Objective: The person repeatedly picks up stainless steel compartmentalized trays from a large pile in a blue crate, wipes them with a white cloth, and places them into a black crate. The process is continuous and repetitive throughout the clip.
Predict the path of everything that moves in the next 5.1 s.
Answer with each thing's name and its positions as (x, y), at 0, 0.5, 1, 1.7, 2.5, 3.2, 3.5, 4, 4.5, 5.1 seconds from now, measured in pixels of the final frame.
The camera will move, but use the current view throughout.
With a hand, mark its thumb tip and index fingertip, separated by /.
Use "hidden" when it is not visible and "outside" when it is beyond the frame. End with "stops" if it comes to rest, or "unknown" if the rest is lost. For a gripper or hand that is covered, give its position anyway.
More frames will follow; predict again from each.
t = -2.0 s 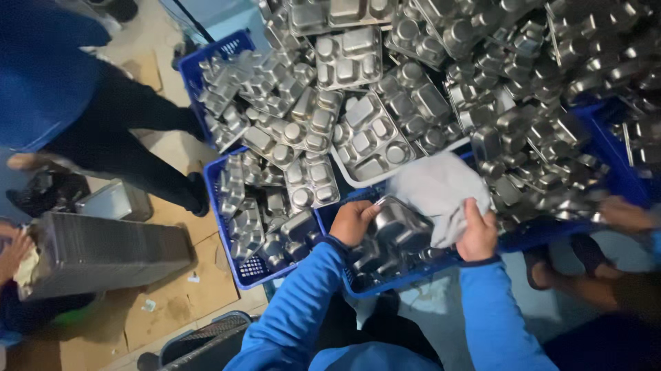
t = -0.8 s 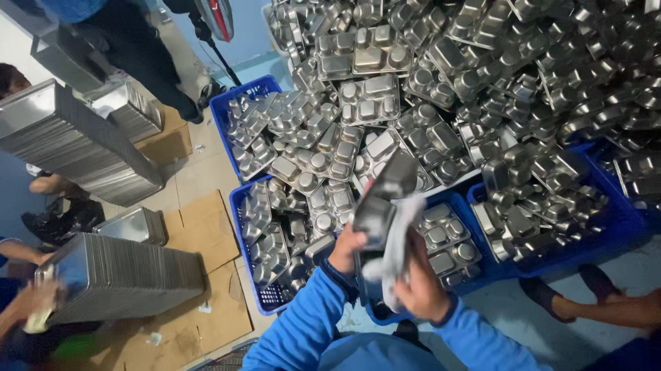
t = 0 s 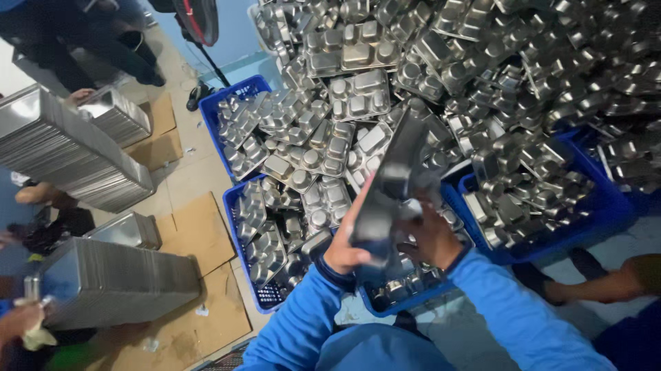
white cloth: (409, 214) (430, 226) (437, 234) (419, 223) (423, 258) (461, 232) (447, 220) (376, 304) (414, 265) (395, 257)
steel compartment tray: (393, 191) (379, 203) (374, 224) (394, 217) (366, 210) (404, 188) (372, 198) (385, 198) (383, 212) (408, 220)
left hand: (355, 250)/(367, 185) (336, 262)/(362, 205) (317, 264)/(354, 218) (383, 299)/(399, 218) (321, 249)/(330, 201) (356, 250)/(315, 202) (322, 226)/(334, 212) (333, 231)/(329, 192) (318, 247)/(328, 205) (373, 268)/(373, 218)
right hand: (401, 247)/(395, 222) (433, 213)/(443, 197) (443, 196)/(442, 177) (415, 243)/(406, 225) (433, 239)/(417, 229) (436, 231)/(440, 214) (403, 237)/(436, 212) (378, 279)/(370, 252) (427, 234)/(431, 210) (416, 237)/(411, 221)

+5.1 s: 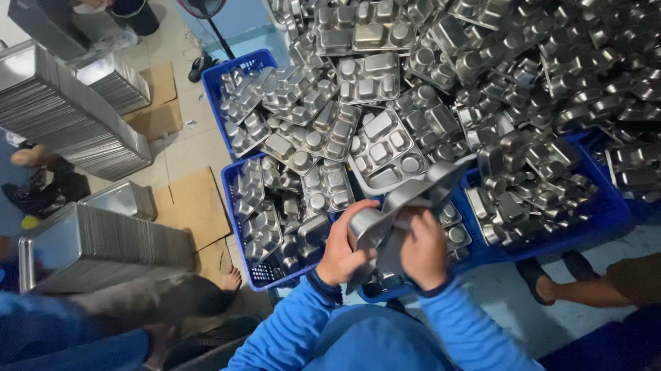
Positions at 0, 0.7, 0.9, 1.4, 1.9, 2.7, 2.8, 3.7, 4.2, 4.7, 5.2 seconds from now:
white cloth: (393, 247) (402, 252) (411, 271) (325, 348) outside (388, 250) (392, 235) (402, 185) (407, 187) (448, 196) (436, 207)
steel compartment tray: (408, 211) (382, 255) (373, 261) (280, 341) outside outside outside hidden hidden hidden hidden
steel compartment tray: hidden hidden hidden hidden hidden hidden hidden hidden hidden (411, 183) (409, 156)
left hand: (371, 257)/(374, 207) (383, 277)/(384, 217) (330, 241)/(293, 209) outside outside (384, 254)/(382, 249) (414, 252)/(410, 244) (385, 163)/(379, 158) (378, 169)/(371, 158) (397, 192)/(398, 187) (434, 196)/(423, 156)
right hand: (415, 229)/(411, 213) (407, 266)/(408, 231) (399, 236)/(406, 218) (303, 310)/(306, 300) (242, 365)/(239, 357) (422, 248)/(412, 258) (431, 241)/(421, 249) (403, 192)/(403, 191) (415, 197)/(412, 193) (450, 213)/(452, 211) (443, 206)/(427, 201)

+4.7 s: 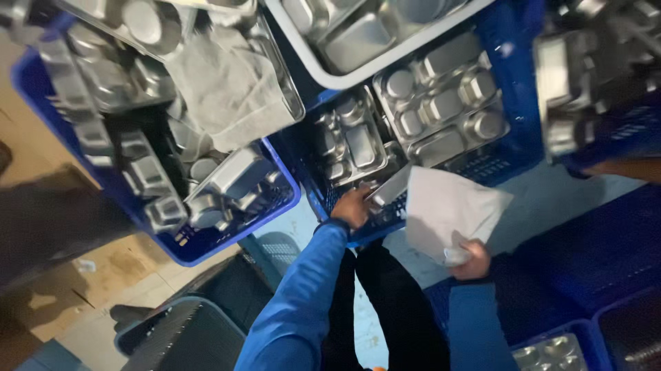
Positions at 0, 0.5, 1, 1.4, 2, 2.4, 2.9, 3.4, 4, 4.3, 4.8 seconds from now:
white cloth: (449, 214) (442, 321) outside outside outside outside outside outside outside outside outside
steel compartment tray: (388, 188) (386, 334) outside outside outside outside outside outside outside outside outside
left hand: (367, 207)/(367, 194) outside/(427, 307) outside unknown
right hand: (453, 250)/(456, 242) (459, 328)/(423, 299) outside outside outside outside outside outside outside outside outside

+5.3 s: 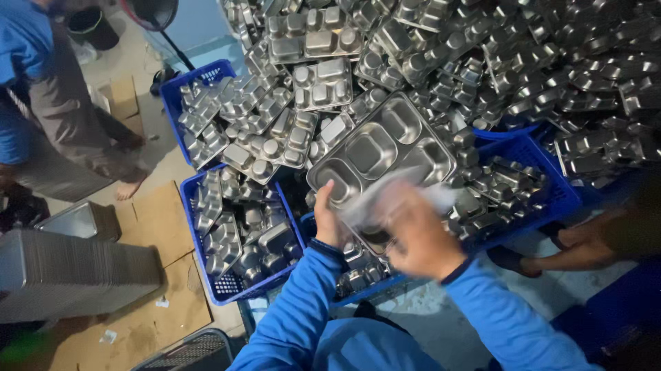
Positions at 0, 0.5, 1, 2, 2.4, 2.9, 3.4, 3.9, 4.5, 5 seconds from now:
white cloth: (393, 198) (378, 252) (446, 196) (441, 175) (404, 171) (366, 190) (357, 220) (367, 185) (243, 308) (184, 370)
steel compartment tray: (380, 170) (414, 164) (415, 159) (382, 166) (393, 158) (396, 170) (380, 157) (292, 217) (171, 340) outside
left hand: (329, 182)/(339, 175) (357, 177)/(360, 160) (336, 170)/(358, 161) (346, 173)/(361, 156) (363, 177)/(374, 162) (357, 179)/(367, 170) (351, 183)/(365, 164) (269, 207)/(299, 180) outside outside
right hand: (401, 236)/(404, 215) (383, 225)/(375, 215) (423, 195)/(449, 174) (430, 184)/(436, 165) (372, 189)/(410, 155) (371, 189)/(396, 165) (360, 207)/(353, 194) (371, 210)/(363, 162) (226, 295)/(232, 289) (170, 358)/(172, 352)

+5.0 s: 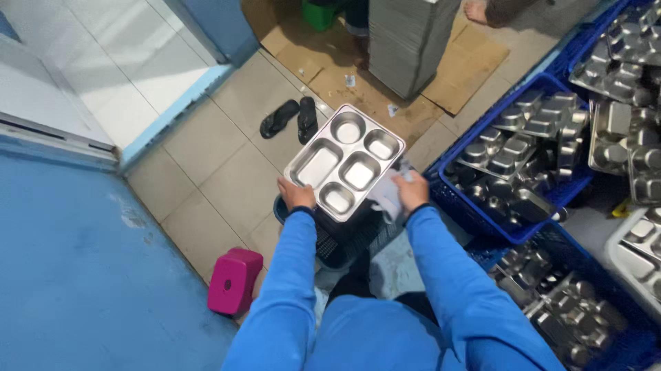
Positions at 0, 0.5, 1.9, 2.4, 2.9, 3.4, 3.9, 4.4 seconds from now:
white cloth: (388, 193) (499, 241) outside outside outside outside outside outside
steel compartment tray: hidden (621, 312) outside outside outside outside outside outside
left hand: (306, 179)/(272, 172) (475, 206)/(491, 208) outside outside outside outside outside outside
right hand: (397, 178)/(399, 174) (546, 250)/(520, 214) outside outside outside outside outside outside

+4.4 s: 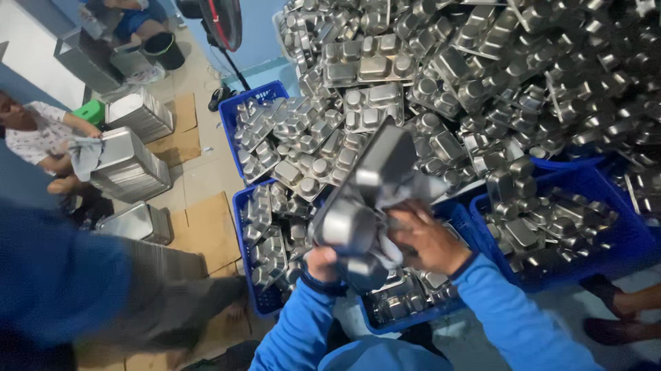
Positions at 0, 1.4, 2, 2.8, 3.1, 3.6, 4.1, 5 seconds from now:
white cloth: (398, 206) (457, 197) (430, 236) (380, 274) (379, 232) (368, 260) (410, 196) (313, 296)
steel compartment tray: (364, 204) (394, 239) (394, 244) (403, 240) (379, 228) (383, 189) (377, 191) (273, 361)
left hand: (328, 250)/(348, 214) (328, 236)/(342, 223) (356, 266)/(359, 211) (363, 247)/(362, 215) (341, 224)/(338, 201) (348, 220)/(337, 187) (342, 229)/(339, 197) (249, 346)/(222, 328)
right hand: (400, 259)/(394, 229) (458, 213)/(465, 198) (422, 228)/(422, 206) (374, 258)/(363, 232) (390, 249)/(384, 218) (381, 249)/(374, 232) (410, 210)/(414, 189) (316, 310)/(298, 298)

